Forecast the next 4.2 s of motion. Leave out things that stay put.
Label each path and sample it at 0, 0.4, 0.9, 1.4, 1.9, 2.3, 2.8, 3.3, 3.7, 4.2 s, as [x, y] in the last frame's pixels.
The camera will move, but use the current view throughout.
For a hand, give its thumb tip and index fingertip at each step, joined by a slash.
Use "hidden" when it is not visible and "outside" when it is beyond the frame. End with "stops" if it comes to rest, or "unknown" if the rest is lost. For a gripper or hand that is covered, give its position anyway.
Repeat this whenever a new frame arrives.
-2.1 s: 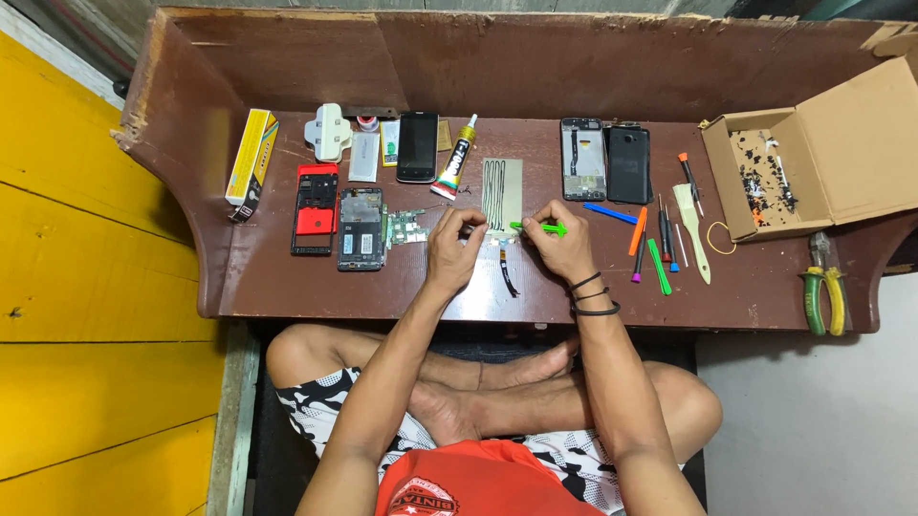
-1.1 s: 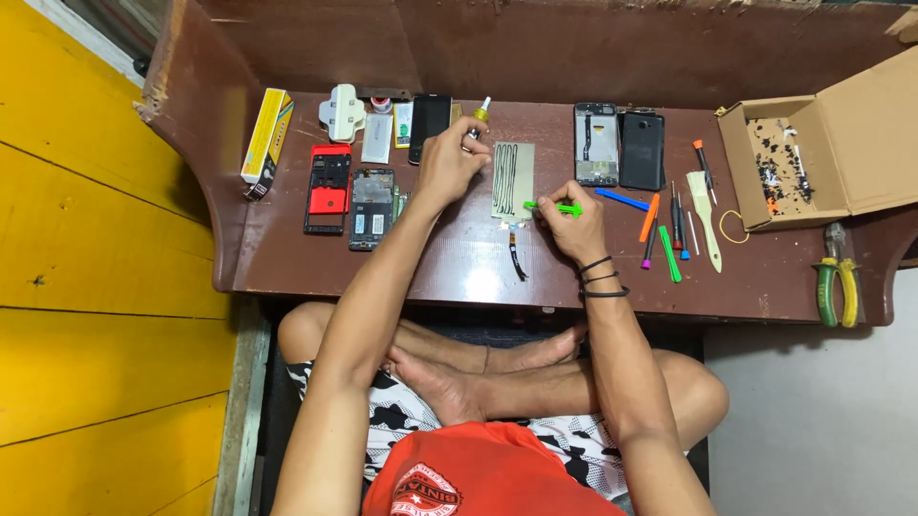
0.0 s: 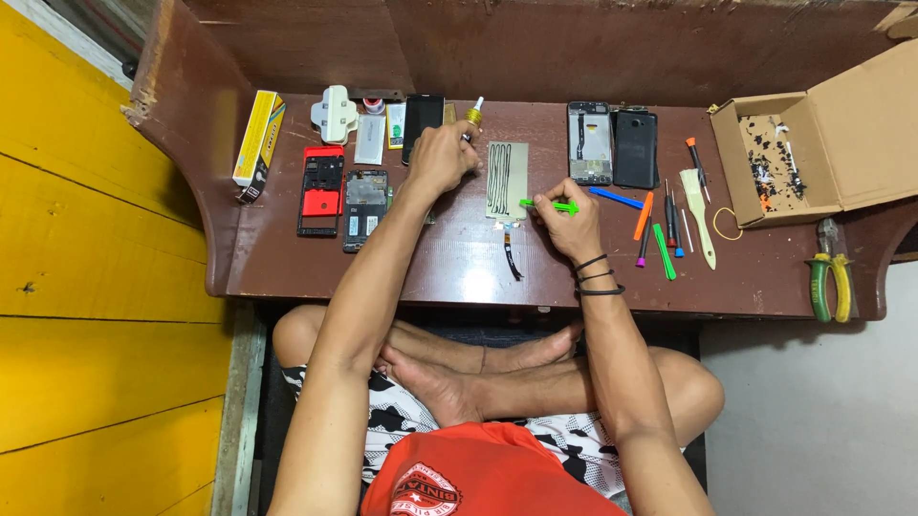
left hand: [473, 157]/[479, 147] [471, 150]/[478, 136] [467, 154]/[478, 127] [467, 160]/[473, 135] [466, 149]/[471, 121] [461, 142]/[468, 127] [468, 166]/[463, 159] [472, 159]/[471, 159] [483, 192]/[486, 183] [502, 214]/[504, 206]
right hand: [539, 198]/[544, 203] [538, 198]/[543, 202] [539, 198]/[544, 202] [538, 197]/[544, 201] [538, 197]/[545, 201] [537, 198]/[544, 201] [537, 198]/[543, 201] [539, 195]/[545, 199] [544, 189]/[550, 187] [550, 188]/[551, 184]

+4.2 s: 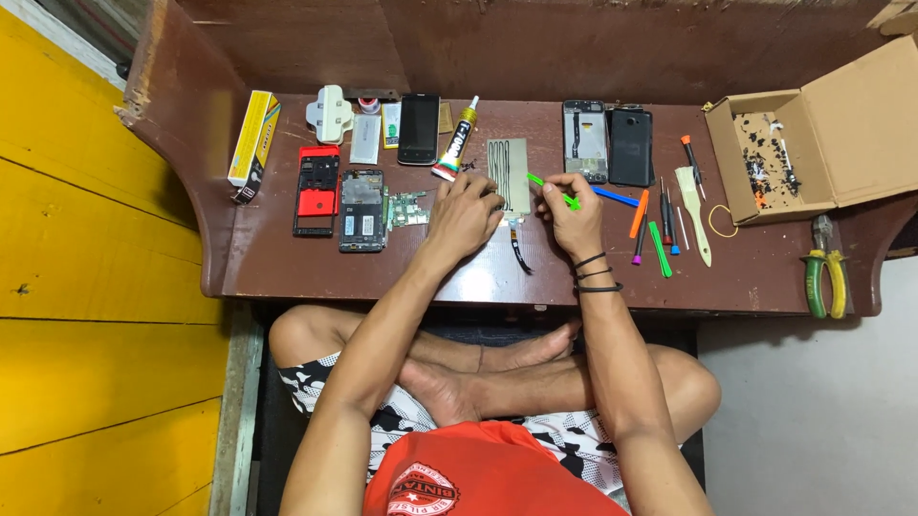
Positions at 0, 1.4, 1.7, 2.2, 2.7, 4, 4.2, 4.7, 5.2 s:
green plastic pry tool: [554, 191] [544, 210] stops
left hand: [498, 213]/[501, 205] [509, 197]/[506, 202] [507, 200]/[504, 200] [505, 208]/[502, 202] [503, 202]/[500, 196] [507, 200]/[504, 198] [507, 207]/[506, 202] [506, 206]/[504, 205] [510, 198]/[501, 194]
right hand: [546, 186]/[547, 182] [535, 201]/[541, 211] stops

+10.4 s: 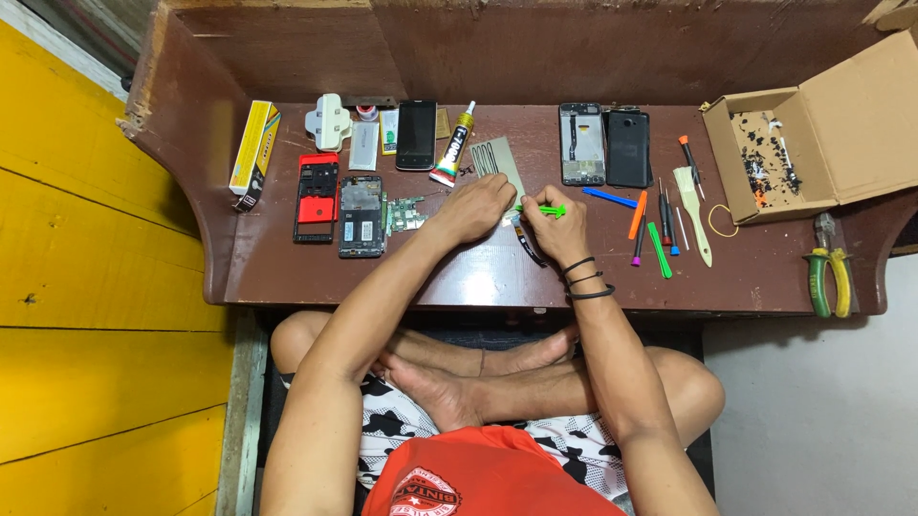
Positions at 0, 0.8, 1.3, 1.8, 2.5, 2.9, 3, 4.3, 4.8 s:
left hand: [505, 199]/[500, 202] [507, 202]/[499, 204] [509, 204]/[499, 203] [507, 206]/[498, 202] [507, 201]/[500, 200] [505, 196]/[501, 195] [503, 194]/[501, 193] [467, 157]/[464, 151] [454, 162]/[453, 151]

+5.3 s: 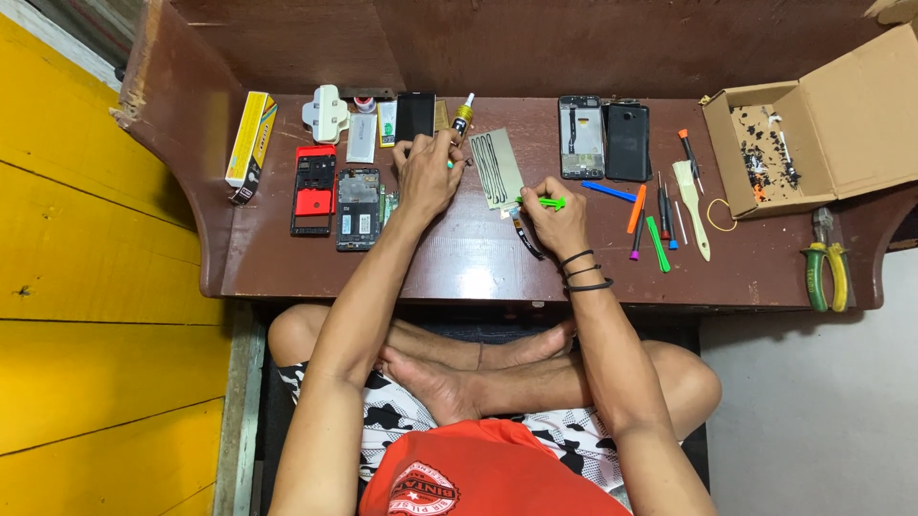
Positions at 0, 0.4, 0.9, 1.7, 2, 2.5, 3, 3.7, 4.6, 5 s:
green plastic pry tool: [541, 201] [541, 200] [546, 202] [557, 199] [576, 189] [588, 179] [598, 174] [594, 188] [588, 189] [586, 190]
phone screen panel with flex cable: [496, 168] [496, 168] [496, 168] [496, 168] [501, 166] [525, 198] [494, 230] [488, 223] stops
left hand: [459, 163]/[458, 143] [460, 140]/[452, 156] [425, 459]/[509, 330] [509, 383]/[510, 334] [513, 215]/[511, 181] [547, 263]/[547, 232] [522, 248]/[521, 232] [516, 231]/[519, 209] [515, 205]/[514, 206] [514, 202]/[512, 204]
right hand: [524, 193]/[529, 203] [526, 192]/[529, 202] [530, 191]/[536, 202] [541, 193]/[548, 194] [565, 166]/[556, 178] [573, 167]/[569, 169] [601, 160]/[579, 161] [582, 176]/[585, 177] [577, 179]/[579, 182] [576, 179]/[578, 182]

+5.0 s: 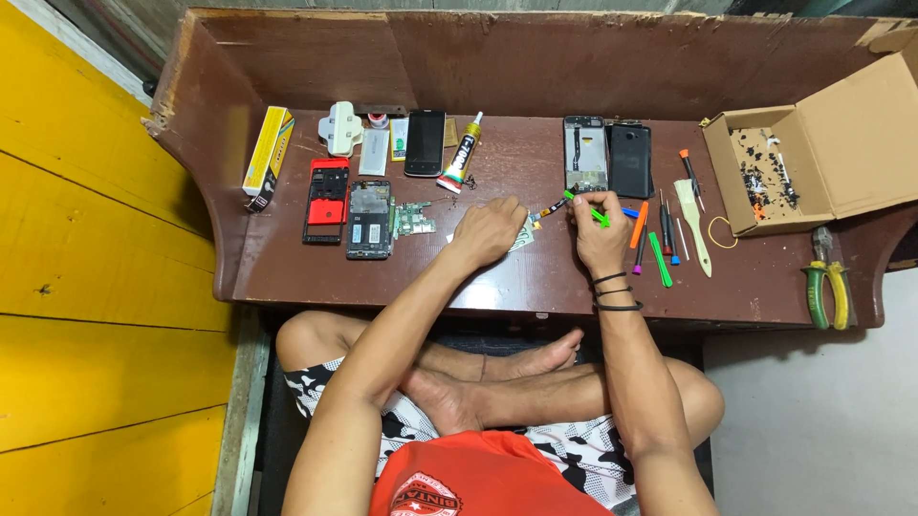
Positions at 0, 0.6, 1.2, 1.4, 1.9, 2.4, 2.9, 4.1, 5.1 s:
green plastic pry tool: [587, 209] [586, 209] [585, 210] [585, 209] [580, 210] [546, 232] stops
left hand: [516, 219]/[513, 222] [512, 228]/[507, 222] [516, 217]/[518, 223] [516, 219]/[515, 221] [517, 224]/[511, 222] [514, 224]/[507, 223] [508, 218]/[507, 220] [518, 216]/[516, 217] [479, 224]/[482, 226]
right hand: [577, 198]/[578, 201] [575, 200]/[577, 202] [575, 200]/[577, 203] [575, 200]/[577, 202] [570, 201]/[572, 203] [539, 227]/[544, 234] stops

